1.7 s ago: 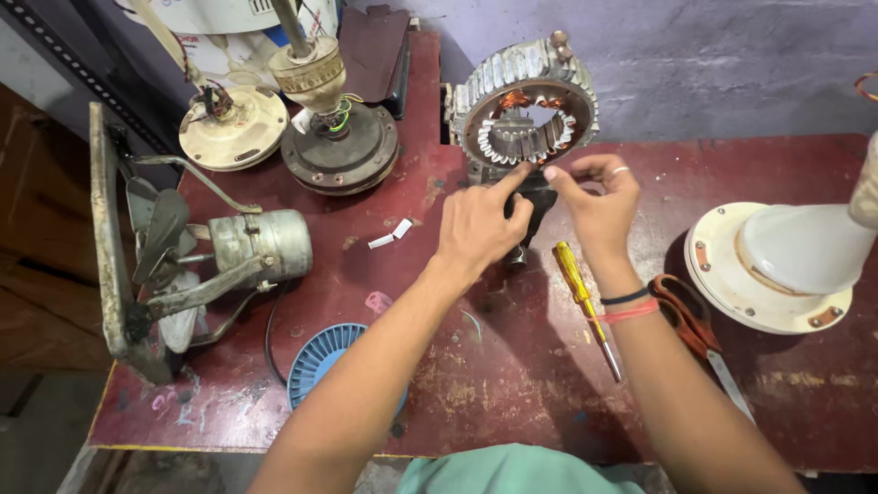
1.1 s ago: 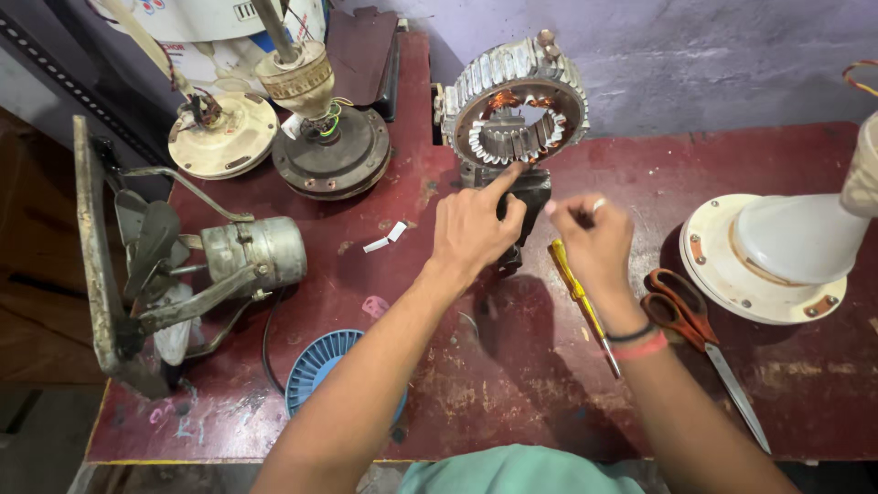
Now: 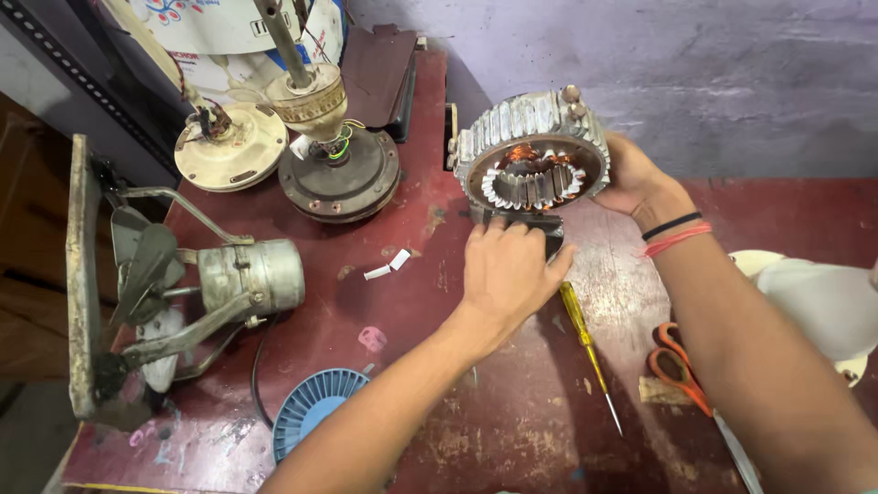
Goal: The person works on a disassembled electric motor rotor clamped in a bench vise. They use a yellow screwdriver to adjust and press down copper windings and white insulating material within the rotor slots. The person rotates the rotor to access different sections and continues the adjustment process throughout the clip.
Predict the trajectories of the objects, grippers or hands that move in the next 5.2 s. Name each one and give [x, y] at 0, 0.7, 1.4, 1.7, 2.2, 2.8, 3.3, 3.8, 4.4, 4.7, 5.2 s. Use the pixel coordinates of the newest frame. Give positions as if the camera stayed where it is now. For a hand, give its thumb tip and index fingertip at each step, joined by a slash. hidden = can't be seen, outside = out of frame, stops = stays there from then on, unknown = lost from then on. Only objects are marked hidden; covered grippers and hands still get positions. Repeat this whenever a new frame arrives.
yellow screwdriver: [587, 346] [587, 346] [587, 346] [587, 346] [587, 346] [587, 346] [587, 346] [587, 346] [587, 346] [588, 351] [757, 264]
left hand: [571, 250]/[535, 247] [570, 209]/[554, 227] [552, 209]/[541, 156] [551, 210]/[540, 161] [544, 213]/[528, 175] [545, 216]/[528, 172] [549, 219]/[531, 174] [547, 220]/[531, 170] [537, 228]/[525, 163] [509, 250]/[488, 235] [497, 213]/[462, 139]
right hand: [587, 128]/[557, 138] [596, 124]/[559, 135] [619, 121]/[556, 126] [631, 150]/[560, 139] [569, 214]/[555, 166] [555, 214]/[550, 176] [557, 212]/[554, 168] [561, 222]/[568, 222] [592, 226]/[592, 227] [575, 344]/[591, 332] [733, 260]/[751, 252]

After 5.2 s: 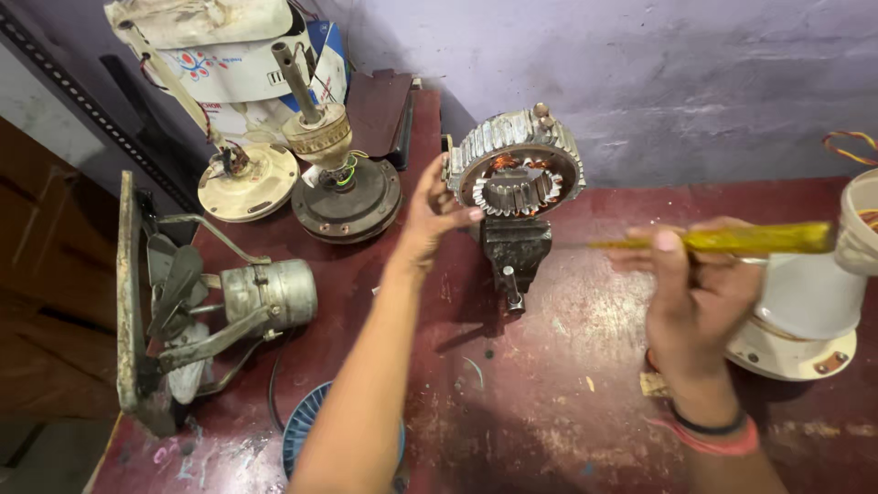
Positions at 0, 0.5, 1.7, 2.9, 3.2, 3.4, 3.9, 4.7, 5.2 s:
yellow screwdriver: [700, 242] [625, 223] [612, 263] [592, 297] [594, 302] [591, 294] [595, 293] [595, 292] [587, 299]
left hand: [479, 219]/[446, 158] [513, 219]/[493, 172] [519, 221]/[498, 173] [518, 222]/[496, 175] [519, 223]/[501, 175] [518, 222]/[495, 172] [518, 222]/[493, 172] [460, 201]/[471, 171] [445, 137]/[492, 146]
right hand: [670, 234]/[685, 227] [596, 211]/[603, 214] [593, 252]/[626, 254] [571, 286]/[601, 289] [575, 292]/[601, 294] [571, 288]/[599, 290] [576, 284]/[605, 287] [576, 285]/[598, 289] [569, 287]/[594, 287]

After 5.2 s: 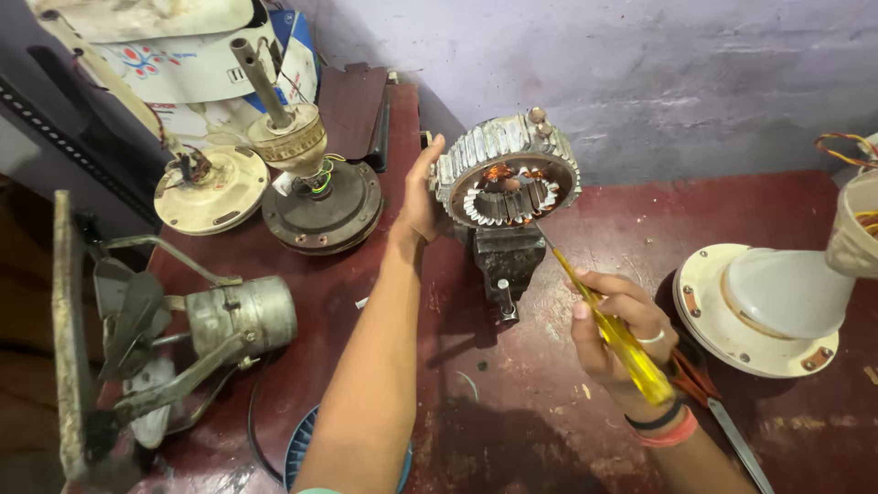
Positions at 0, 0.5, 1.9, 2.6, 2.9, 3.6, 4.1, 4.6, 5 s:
yellow screwdriver: [597, 309] [604, 302] [616, 296] [616, 283] [619, 293] [603, 291] [602, 319] [577, 318] [577, 318]
left hand: [437, 136]/[488, 145] [454, 146]/[481, 143] [449, 157]/[482, 156] [447, 161]/[481, 156] [449, 159]/[483, 157] [448, 161]/[481, 156] [447, 161]/[478, 157] [444, 162]/[474, 159] [439, 168]/[468, 166]
right hand: [582, 302]/[610, 302] [587, 294]/[618, 292] [602, 286]/[627, 279] [603, 270]/[625, 267] [603, 282]/[628, 279] [601, 289]/[621, 283] [581, 306]/[602, 306] [534, 223]/[545, 158] [531, 223]/[532, 174]

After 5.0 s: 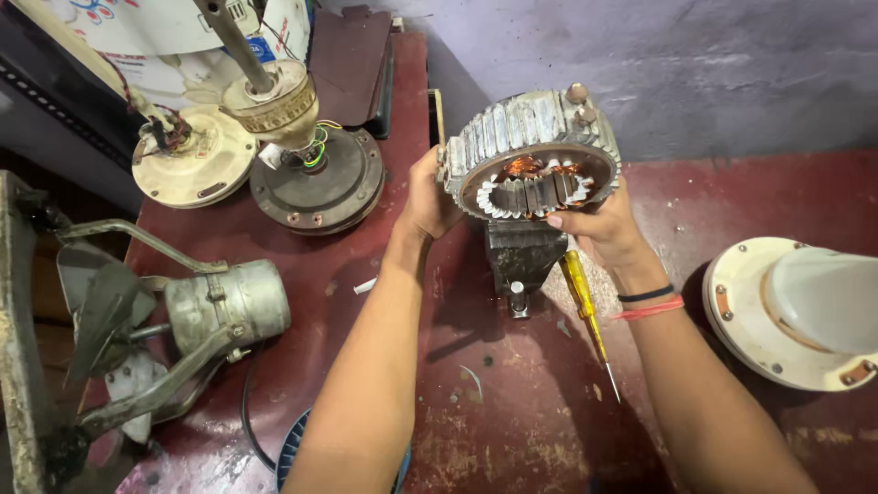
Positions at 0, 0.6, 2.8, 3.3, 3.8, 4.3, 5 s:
right hand: [551, 220]/[556, 162] [546, 219]/[555, 149] [554, 218]/[558, 163] [545, 215]/[548, 174] [546, 234]/[555, 182] [547, 225]/[560, 173] [558, 236]/[558, 169]

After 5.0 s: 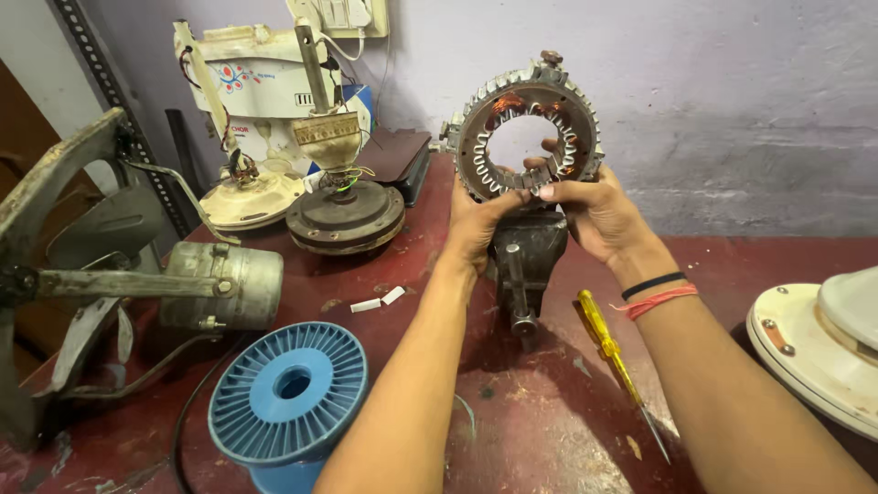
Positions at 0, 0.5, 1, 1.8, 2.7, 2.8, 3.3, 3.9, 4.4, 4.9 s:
yellow screwdriver: [617, 364] [617, 364] [617, 364] [617, 364] [617, 364] [617, 364] [614, 360] [676, 112] [650, 116] [647, 125]
left hand: [526, 194]/[499, 164] [525, 192]/[504, 156] [530, 193]/[496, 154] [527, 192]/[500, 157] [457, 141]/[427, 117] [448, 133]/[422, 120] [520, 190]/[500, 161] [530, 204]/[495, 148] stops
right hand: [550, 194]/[547, 145] [540, 195]/[552, 147] [554, 191]/[552, 149] [544, 198]/[544, 168] [622, 239]/[631, 231] [621, 288]/[636, 285] [597, 335]/[615, 329] [688, 82]/[689, 92] [651, 82]/[678, 100] [637, 80]/[661, 106]

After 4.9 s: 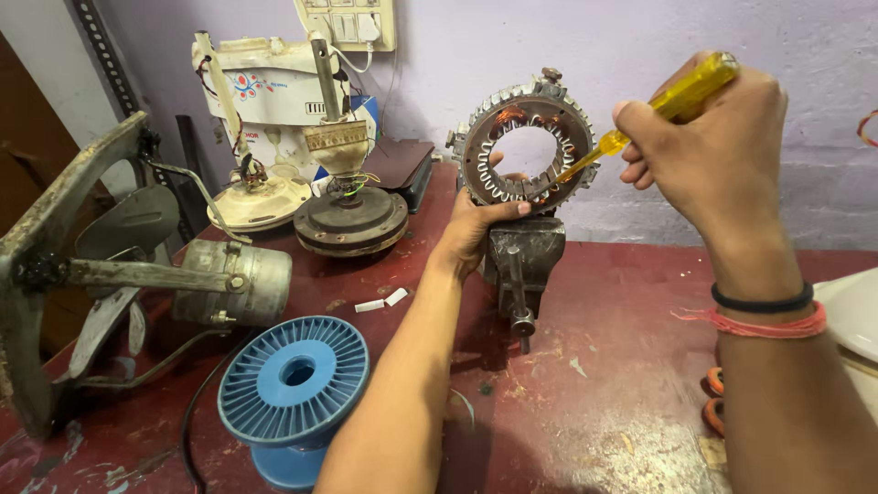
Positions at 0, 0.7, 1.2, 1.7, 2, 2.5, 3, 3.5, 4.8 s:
yellow screwdriver: [626, 134] [618, 139] [617, 157] [605, 168] [618, 171] [665, 286] [590, 335] stops
left hand: [523, 210]/[500, 155] [522, 197]/[500, 154] [524, 199]/[498, 155] [526, 200]/[500, 154] [525, 200]/[500, 157] [528, 202]/[506, 155] [528, 201]/[508, 156] [524, 197]/[511, 165] [499, 489]/[493, 455]
right hand: [620, 96]/[641, 119] [615, 110]/[640, 124] [609, 159]/[624, 140] [597, 171]/[611, 155] [614, 177]/[624, 167] [625, 244]/[630, 248] [566, 188]/[576, 136] [543, 197]/[552, 161] [556, 196]/[559, 165]

